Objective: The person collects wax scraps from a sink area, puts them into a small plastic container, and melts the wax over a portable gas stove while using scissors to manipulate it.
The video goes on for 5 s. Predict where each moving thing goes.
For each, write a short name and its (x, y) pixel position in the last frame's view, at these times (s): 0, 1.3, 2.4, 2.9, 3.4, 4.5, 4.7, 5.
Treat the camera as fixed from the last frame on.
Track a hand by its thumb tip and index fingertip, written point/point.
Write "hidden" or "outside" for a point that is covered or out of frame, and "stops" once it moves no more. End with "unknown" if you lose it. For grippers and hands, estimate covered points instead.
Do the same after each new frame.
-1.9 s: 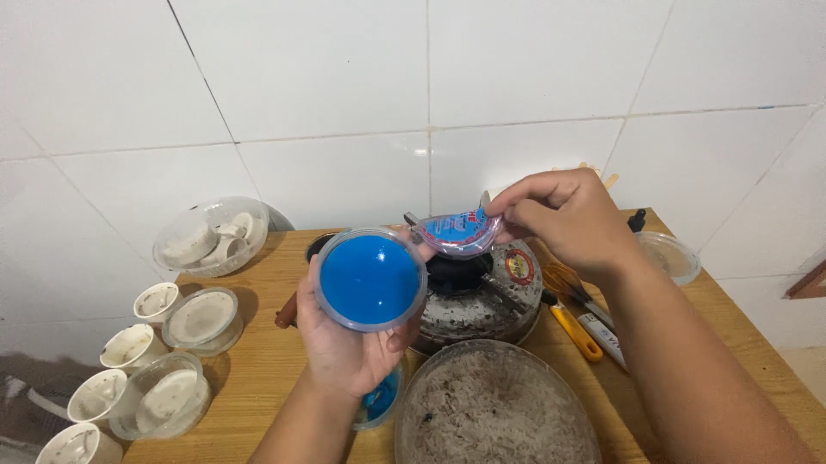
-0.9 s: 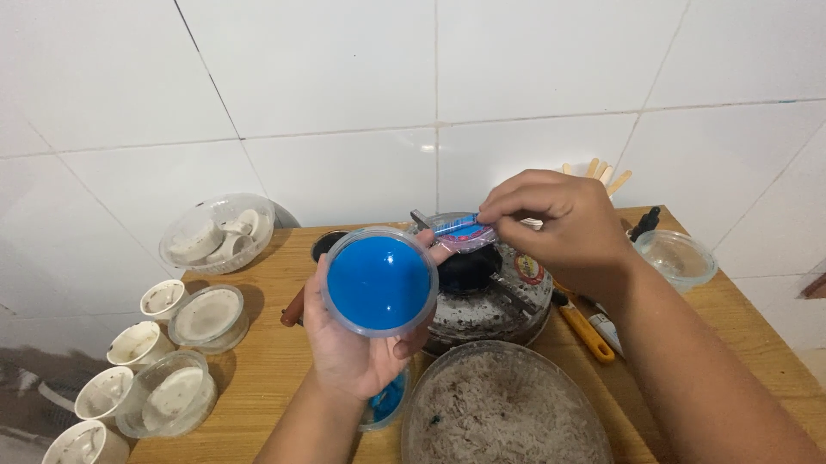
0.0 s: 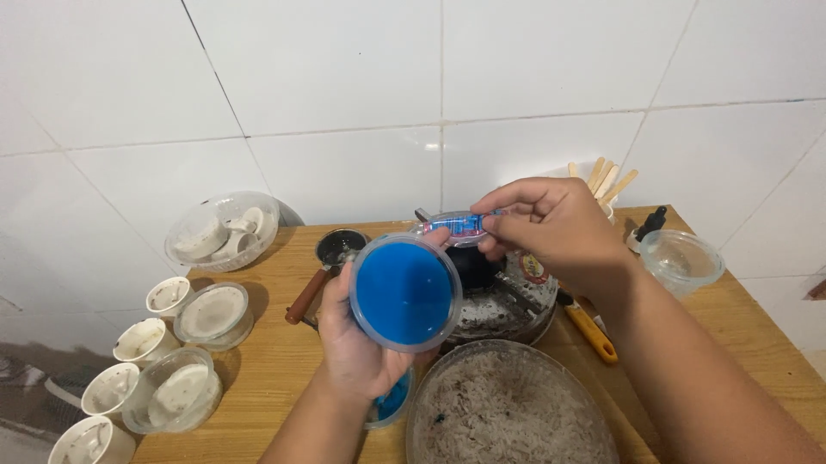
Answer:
plastic cup full of blue wax: (403, 293) (374, 293) (354, 266) (355, 266) (351, 255) (334, 282) stops
blue and pink printed film lid: (456, 227) (454, 225) (461, 266) stops
orange-handled scissors: (581, 288) (581, 288) (581, 288) (581, 288) (581, 288) (491, 228) (481, 226) (489, 218)
left hand: (343, 262)/(430, 236) (311, 264)/(435, 224) (299, 252)/(379, 219) (294, 253)/(377, 215) (302, 239)/(366, 232) (277, 272)/(354, 254) stops
right hand: (484, 221)/(473, 215) (475, 232)/(477, 220) (491, 240)/(491, 259) (483, 242)/(470, 251) (600, 293)/(619, 304) (494, 219)/(503, 234) (483, 225)/(490, 241) (497, 213)/(493, 210)

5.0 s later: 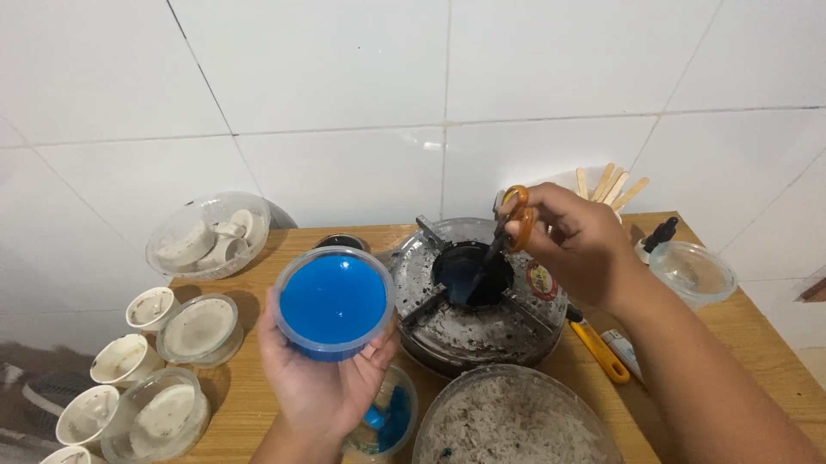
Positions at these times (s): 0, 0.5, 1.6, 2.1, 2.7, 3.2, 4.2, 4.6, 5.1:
plastic cup full of blue wax: (333, 302) (328, 304) (352, 277) stops
orange-handled scissors: (503, 236) (538, 203) (514, 237) (502, 244) (522, 226) (527, 235) (510, 243) (508, 239) (516, 230)
left hand: (271, 293)/(354, 267) (265, 297)/(349, 268) (298, 280)/(335, 249) (298, 280)/(337, 247) (300, 280)/(336, 247) (300, 281)/(337, 247) (302, 279)/(340, 246) (306, 281)/(348, 248) (302, 280)/(354, 247)
right hand: (509, 228)/(504, 223) (551, 193)/(547, 185) (515, 222)/(515, 227) (497, 232)/(503, 233) (531, 209)/(525, 218) (515, 219)/(517, 235) (496, 235)/(503, 239) (507, 227)/(499, 222) (515, 213)/(514, 230)

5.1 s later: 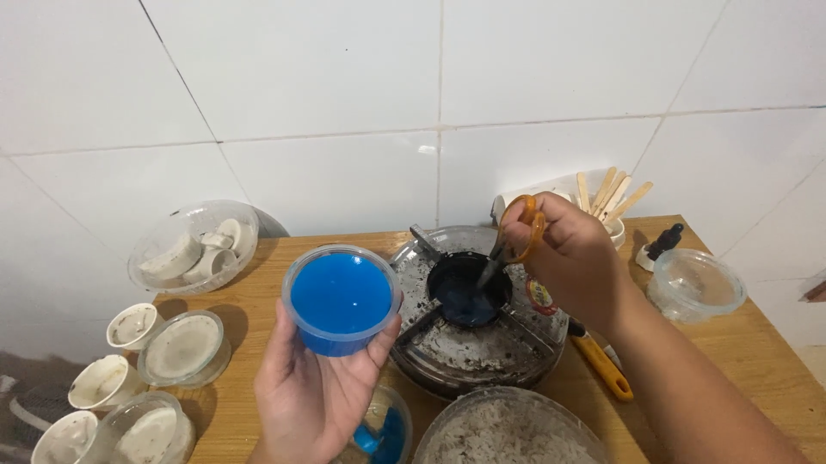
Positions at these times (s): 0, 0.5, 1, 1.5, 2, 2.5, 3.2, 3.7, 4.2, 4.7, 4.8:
plastic cup full of blue wax: (341, 299) (339, 301) (334, 296) (300, 345) (255, 439) (263, 426) outside stops
orange-handled scissors: (510, 242) (514, 237) (517, 231) (541, 273) (534, 299) (498, 345) (540, 363) (393, 286) (381, 282) (388, 285) (389, 285)
small blue wax piece: hidden hidden (459, 276) (463, 287) (475, 291) (470, 292) (501, 293) (453, 276) (470, 287) stops
left hand: (282, 302)/(339, 263) (280, 302)/(338, 262) (258, 303)/(341, 260) (351, 381)/(264, 271) (299, 458)/(229, 383) (306, 454)/(239, 383) (509, 372)/(559, 328) (406, 308)/(369, 279) (377, 274)/(369, 266) (385, 277)/(372, 245) (386, 277)/(373, 245)
right hand: (509, 224)/(508, 241) (511, 223)/(515, 231) (535, 216)/(532, 222) (581, 271)/(566, 273) (554, 320)/(547, 309) (523, 368)/(506, 357) (550, 367)/(537, 358) (610, 296)/(611, 302) (588, 345)/(620, 345) (631, 373)/(652, 359) (635, 369)/(659, 352)

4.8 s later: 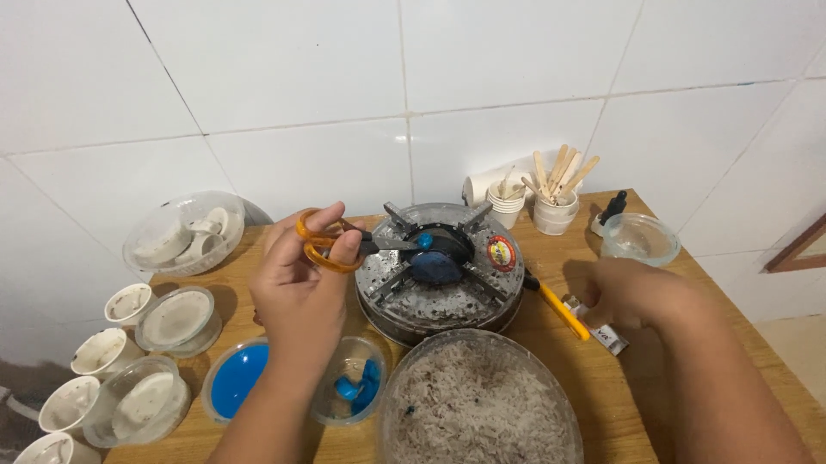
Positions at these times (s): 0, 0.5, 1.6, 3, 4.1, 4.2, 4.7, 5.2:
orange-handled scissors: (354, 241) (385, 260) (431, 294) (382, 255) (389, 254) (390, 254) (389, 279) (413, 288)
white lighter: (595, 326) (548, 232) (531, 258) (589, 332) stops
yellow-handled knife: (559, 309) (559, 309) (559, 309) (559, 309) (498, 268) (497, 268) (651, 213) (563, 285)
small blue wax piece: (425, 240) (456, 221) (497, 239) (427, 260) (427, 271) hidden hidden hidden
left hand: (351, 234)/(339, 208) (387, 267)/(383, 257) (439, 315)/(440, 300) (391, 251)/(383, 240) (395, 252)/(391, 243) (397, 253)/(391, 243) (395, 279)/(398, 255) (407, 295)/(422, 277)
right hand: (590, 324)/(608, 307) (548, 213)/(521, 239) (526, 228)/(541, 284) (546, 309)/(557, 298) (505, 267)/(498, 257) (501, 264)/(494, 249) (662, 196)/(656, 197) (579, 314)/(549, 298)

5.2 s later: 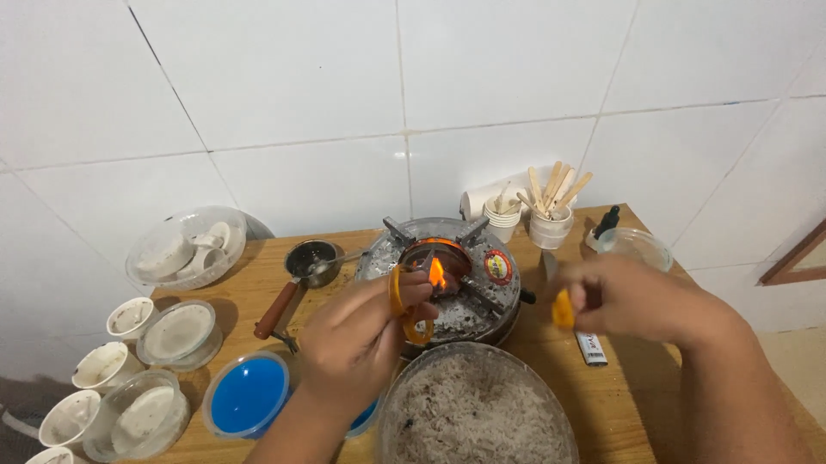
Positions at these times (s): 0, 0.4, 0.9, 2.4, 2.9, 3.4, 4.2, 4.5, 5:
plastic cup full of blue wax: (248, 396) (248, 396) (248, 396) (244, 398) (247, 396) (231, 344) (223, 274) (243, 272) (239, 277)
orange-handled scissors: (413, 299) (421, 286) (447, 286) (601, 232) (582, 235) (588, 237) (584, 219) (570, 233) (572, 262)
yellow-handled knife: (559, 296) (513, 323) stops
left hand: (407, 306)/(422, 289) (432, 311)/(438, 294) (453, 307)/(465, 315) (275, 414)/(229, 366) (282, 415)/(221, 363) (290, 365)/(200, 302) (188, 283)/(221, 234) (194, 267)/(253, 238) (184, 271)/(248, 237)
right hand: (576, 324)/(546, 309) (557, 290)/(546, 291) (480, 304)/(454, 277) (611, 260)/(566, 220) (590, 258)/(558, 230) (597, 254)/(572, 240) (589, 242)/(574, 218) (576, 252)/(563, 228) (582, 271)/(569, 273)

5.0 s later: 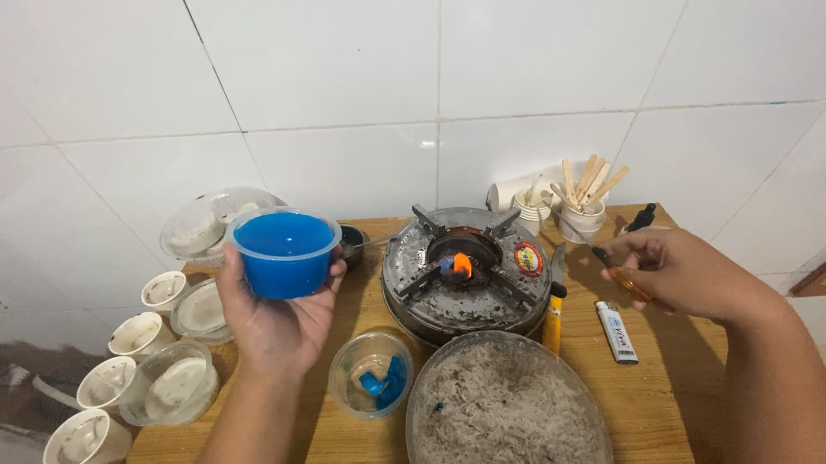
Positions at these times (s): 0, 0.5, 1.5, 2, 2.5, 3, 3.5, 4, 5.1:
plastic cup full of blue wax: (285, 253) (280, 328) (278, 375) stops
orange-handled scissors: (607, 260) (612, 276) (629, 253) (638, 220) (550, 257) (523, 298) (522, 299) (521, 297) (537, 261)
clear plastic cup with blue wax scraps: (372, 374) (372, 374) (372, 374) (328, 290) (407, 260) (415, 266) (418, 267) (423, 273) (381, 248)
left hand: (228, 246)/(285, 217) (315, 363)/(234, 266) (380, 432)/(351, 315) (358, 347)/(298, 230) (425, 300)/(358, 221) (433, 305)/(365, 245) (434, 307)/(374, 250) (441, 315)/(388, 250) (397, 285)/(325, 219)
right hand: (617, 270)/(602, 271) (626, 283)/(614, 297) (644, 271)/(621, 252) (645, 245)/(632, 220) (574, 274)/(549, 244) (568, 319)/(527, 276) (564, 314)/(532, 283) (567, 311)/(535, 282) (570, 274)/(555, 281)

